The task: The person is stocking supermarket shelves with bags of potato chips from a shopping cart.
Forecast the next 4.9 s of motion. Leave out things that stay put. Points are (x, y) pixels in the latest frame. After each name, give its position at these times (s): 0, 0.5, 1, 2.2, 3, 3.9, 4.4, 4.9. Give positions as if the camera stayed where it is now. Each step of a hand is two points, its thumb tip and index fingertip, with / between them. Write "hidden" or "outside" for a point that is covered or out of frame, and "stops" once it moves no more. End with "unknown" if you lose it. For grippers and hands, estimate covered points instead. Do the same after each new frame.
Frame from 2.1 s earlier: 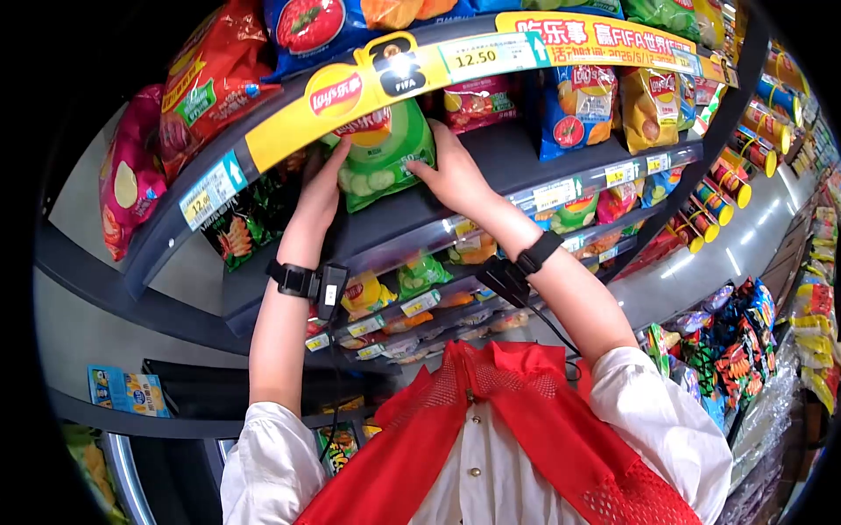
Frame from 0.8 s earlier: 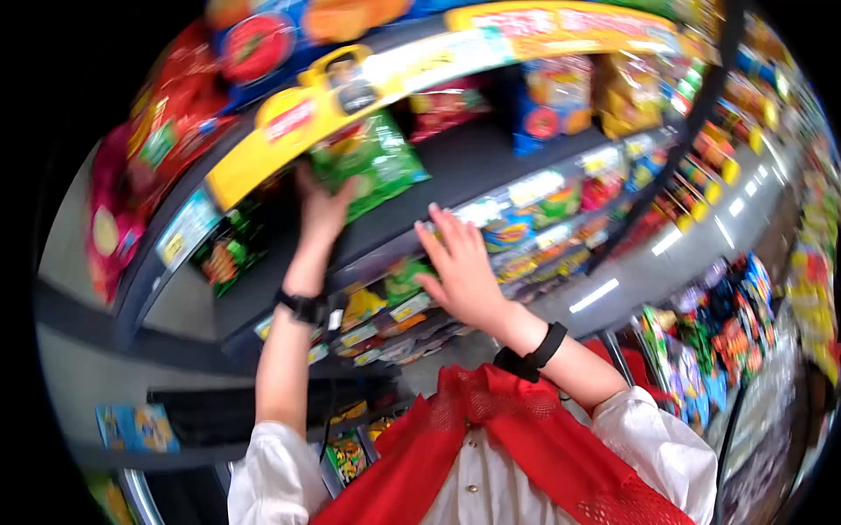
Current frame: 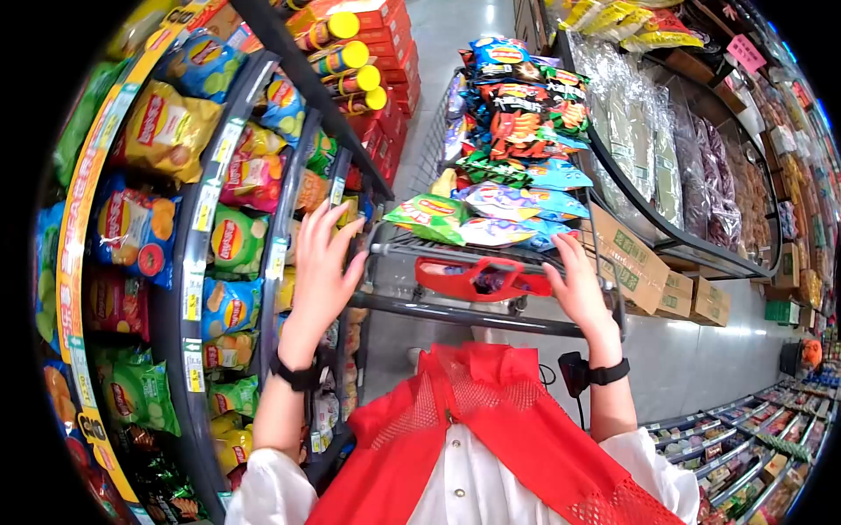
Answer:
green Lay's chip bag: (428, 218) (436, 203) (465, 178) (219, 421) (223, 453) (208, 427) (208, 442) (228, 450)
left hand: (357, 250)/(359, 219) (452, 237)/(452, 232) (425, 162)/(430, 156) (263, 457)/(232, 431) (283, 478)/(264, 464) (233, 465)/(235, 464) (238, 477)/(235, 473) (239, 484)/(241, 483)
right hand: (550, 263)/(558, 236) (624, 259)/(627, 241) (627, 255)/(629, 237) (229, 424)/(212, 384) (155, 439)/(160, 437) (174, 393)/(180, 381) (164, 415)/(173, 406) (191, 443)/(193, 434)

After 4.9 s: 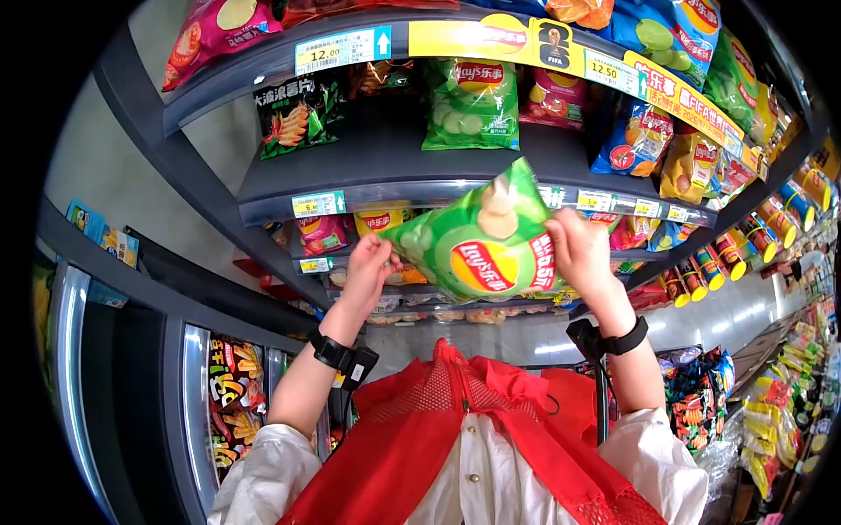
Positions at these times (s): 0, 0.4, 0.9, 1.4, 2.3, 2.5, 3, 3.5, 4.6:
green Lay's chip bag: (480, 245) (476, 271) (452, 235) (472, 111) (480, 118) stops
black and orange Lay's chip bag: (696, 409) (696, 409) (696, 409) (696, 409) (696, 409) (696, 409) (696, 409) (696, 409) (691, 433)
left hand: (386, 237)/(385, 239) (442, 307)/(432, 238) (432, 261)/(425, 233) (461, 107)/(449, 90) (449, 142)/(433, 100) (467, 185)/(465, 139) (571, 295)/(593, 262) (696, 408)/(709, 389) (680, 430)/(676, 423)
right hand: (543, 219)/(553, 225) (499, 248)/(512, 242) (506, 208)/(545, 155) (505, 128)/(520, 105) (525, 155)/(543, 124) (516, 189)/(531, 153) (647, 371)/(666, 357) (664, 491)/(672, 488) (665, 485)/(672, 477)

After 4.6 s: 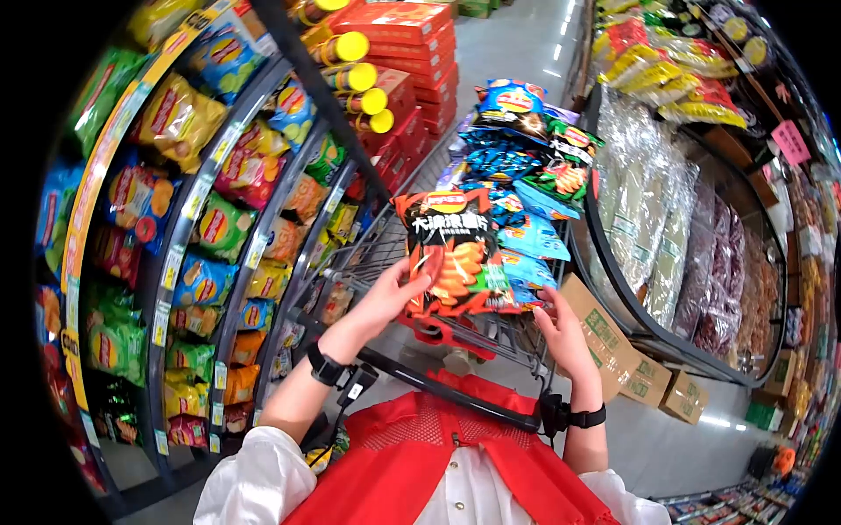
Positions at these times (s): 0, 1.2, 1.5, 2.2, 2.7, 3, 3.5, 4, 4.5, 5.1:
black and orange Lay's chip bag: (452, 253) (146, 409) (140, 428) (144, 400) (147, 383) (161, 380) (168, 385) (169, 390) (168, 400) (151, 441)
left hand: (429, 273)/(432, 261) (171, 426)/(157, 404) (161, 440)/(153, 424) (150, 402)/(146, 391) (180, 374)/(158, 365) (192, 373)/(168, 361) (203, 386)/(182, 374) (190, 399)/(176, 390) (183, 409)/(175, 400) (163, 449)/(162, 439)
right hand: (538, 309)/(544, 285) (162, 402)/(154, 375) (145, 407)/(142, 390) (152, 370)/(148, 353) (145, 372)/(130, 361) (153, 367)/(152, 358) (145, 361)/(146, 356) (160, 340)/(161, 328) (141, 330)/(144, 326) (167, 420)/(158, 403)

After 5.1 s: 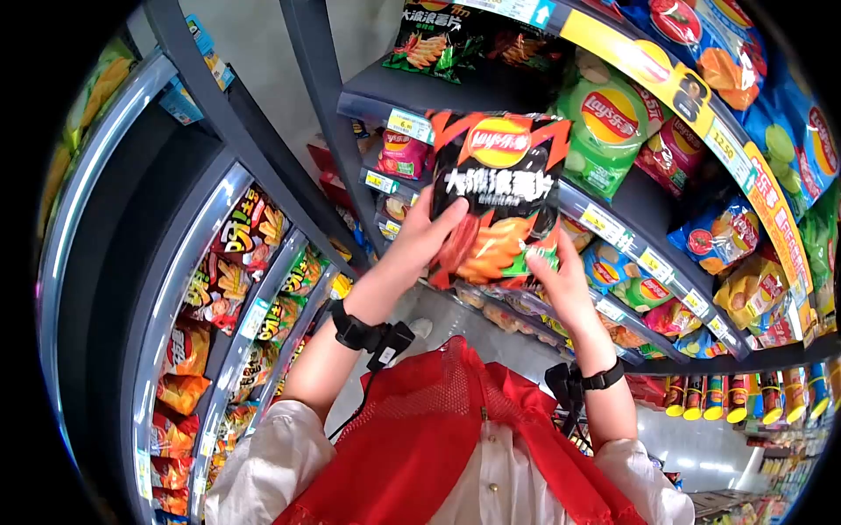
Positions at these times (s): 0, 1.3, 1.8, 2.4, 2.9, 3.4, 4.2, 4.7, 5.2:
black and orange Lay's chip bag: (497, 197) (523, 73) (537, 84) hidden hidden hidden hidden hidden hidden
pink Lay's chip bag: (671, 155) (671, 155) (671, 155) (671, 155) (671, 155) (671, 155) (669, 167) (653, 171) (675, 180)
left hand: (461, 196)/(461, 179) (513, 60)/(503, 34) (515, 88)/(555, 71) (533, 81)/(553, 64) (569, 108)/(577, 89) (563, 100)/(572, 109) (692, 176)/(681, 146) (663, 167)/(652, 142) (680, 159)/(659, 132)
right hand: (525, 250)/(537, 216) (490, 160)/(507, 128) (493, 161)/(508, 128) (494, 162)/(508, 130) (653, 163)/(672, 169) (644, 145)/(627, 141) (683, 139)/(697, 136) (671, 145)/(687, 151) (696, 179)/(713, 179)

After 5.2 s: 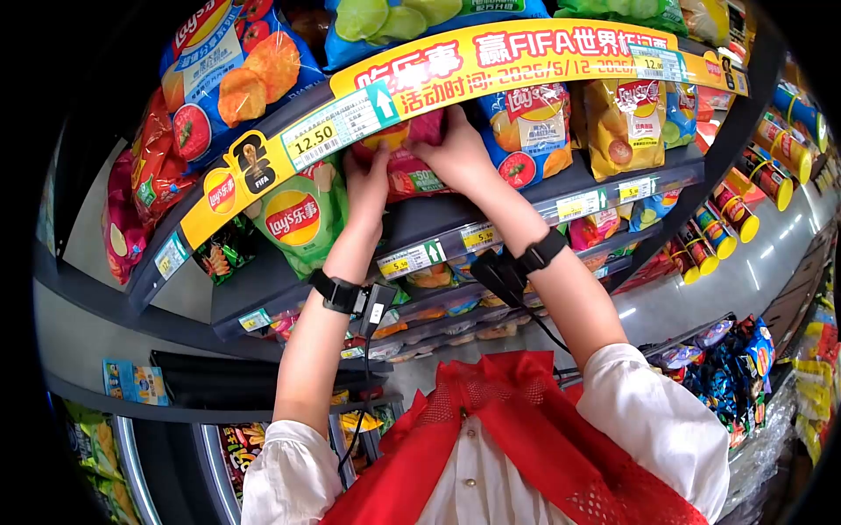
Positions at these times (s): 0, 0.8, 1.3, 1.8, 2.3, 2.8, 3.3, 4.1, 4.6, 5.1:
pink Lay's chip bag: (407, 157) (415, 175) (414, 174) (434, 166) (438, 161) (434, 163) (410, 175) (442, 173) (406, 326) (302, 419)
blue Lay's chip bag: (528, 135) (528, 135) (526, 137) (544, 139) (544, 136) (539, 135) (545, 129) stops
left hand: (385, 141)/(362, 136) (418, 211)/(395, 181) (412, 203)/(390, 179) (432, 194)/(411, 172) (429, 194)/(403, 172) (425, 197)/(397, 170) (401, 194)/(380, 167) (357, 192)/(365, 166) (380, 372)/(377, 325) (303, 443)/(291, 424)
right hand: (407, 140)/(438, 103) (434, 190)/(440, 145) (550, 112)/(584, 99) (555, 130)/(564, 115) (563, 134)/(586, 107) (530, 159)/(557, 118) (458, 133)/(449, 127) (460, 96)/(463, 94) (421, 124)/(426, 132) (402, 79)/(406, 73)

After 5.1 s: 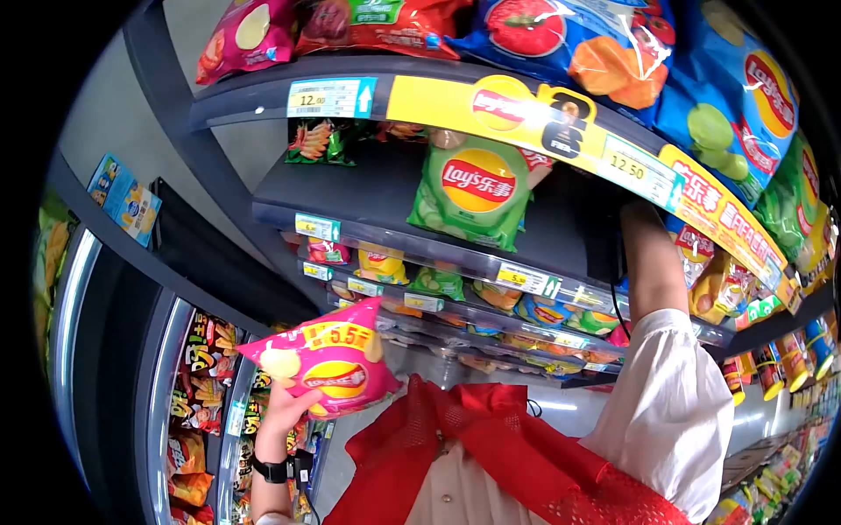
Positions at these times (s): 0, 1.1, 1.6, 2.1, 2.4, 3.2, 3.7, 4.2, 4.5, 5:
pink Lay's chip bag: (328, 365) (594, 261) (608, 232) (613, 234) (612, 234) (606, 234) (608, 237) (607, 234) (610, 234) (603, 231)
left hand: (314, 390)/(304, 360) (547, 280)/(549, 268) (600, 224)/(588, 195) (600, 222)/(584, 191) (601, 218)/(580, 186) (594, 211)/(574, 190) (592, 219)/(575, 193) (594, 218)/(575, 195) (597, 214)/(579, 194) (589, 226)/(574, 203)
right hand: (600, 129)/(602, 125) (636, 216)/(634, 216) (636, 217)/(630, 214) (642, 220)/(634, 210) (643, 222)/(635, 213) (632, 201)/(615, 193) (630, 203)/(618, 192) (627, 207)/(620, 195) (641, 207)/(628, 198) (639, 213)/(624, 204)

